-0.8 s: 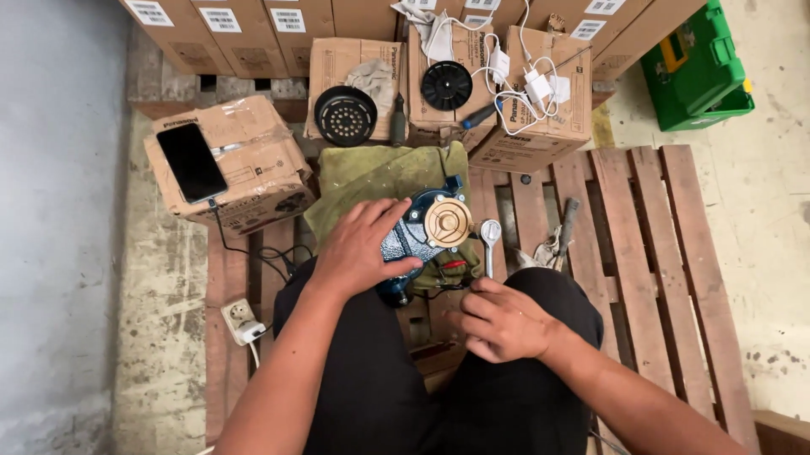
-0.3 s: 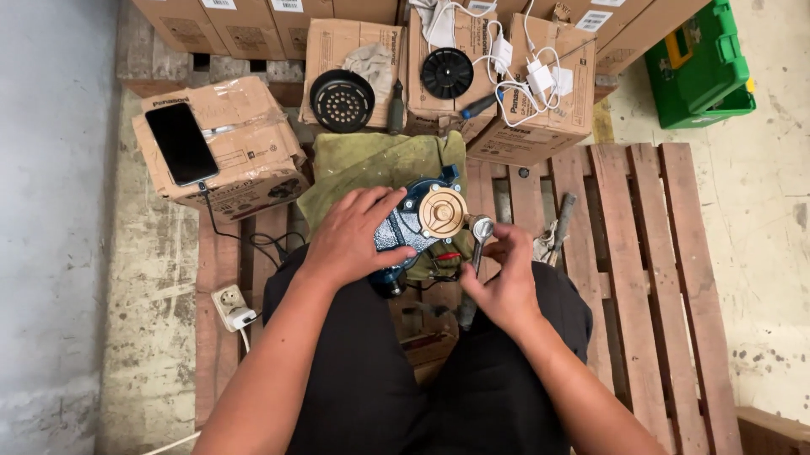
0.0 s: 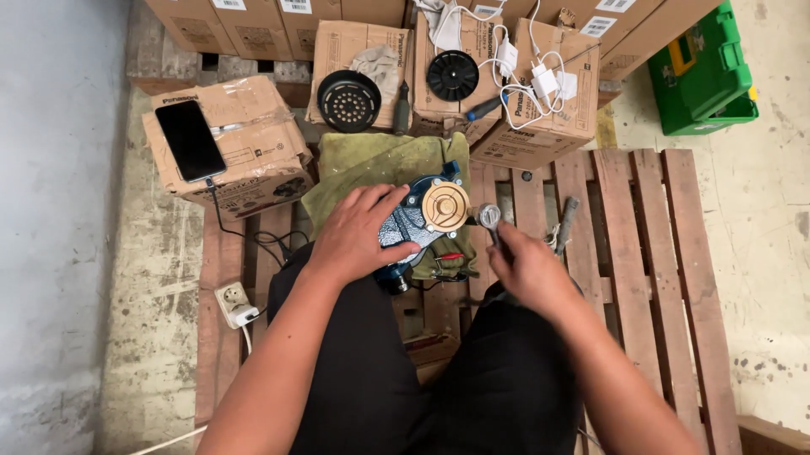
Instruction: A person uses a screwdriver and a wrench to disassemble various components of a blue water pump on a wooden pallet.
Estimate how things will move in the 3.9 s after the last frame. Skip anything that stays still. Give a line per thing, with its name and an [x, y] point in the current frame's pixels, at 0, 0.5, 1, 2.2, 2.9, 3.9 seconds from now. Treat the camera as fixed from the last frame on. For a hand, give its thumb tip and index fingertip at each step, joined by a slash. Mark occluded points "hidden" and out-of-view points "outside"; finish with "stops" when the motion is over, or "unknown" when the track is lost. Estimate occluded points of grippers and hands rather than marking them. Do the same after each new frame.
ratchet wrench with dark handle: [501, 252] [474, 164] [543, 198] [462, 207] [498, 220] [393, 213]
left hand: [412, 250]/[406, 191] [409, 255]/[408, 196] [418, 240]/[407, 195] [434, 200]/[448, 171] [443, 202]/[451, 178] [355, 260]/[360, 206]
right hand: [490, 256]/[493, 242] [476, 179]/[470, 183] [525, 214]/[522, 198] [448, 200]/[453, 197] [519, 200]/[533, 203] [348, 246]/[336, 232]

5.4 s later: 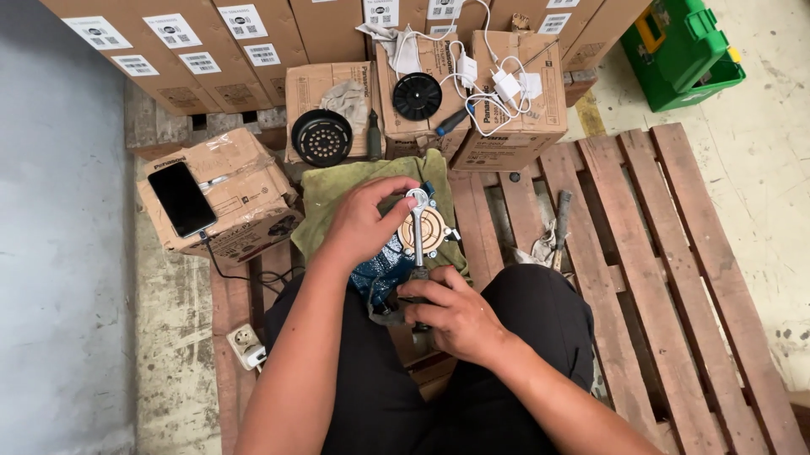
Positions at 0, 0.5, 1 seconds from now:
ratchet wrench with dark handle: [419, 260] [432, 254] [459, 180]
left hand: [412, 201]/[417, 184] [406, 206]/[408, 191] [432, 235]/[427, 204]
right hand: [426, 303]/[408, 321] [439, 289]/[452, 263] [466, 137]/[480, 137]

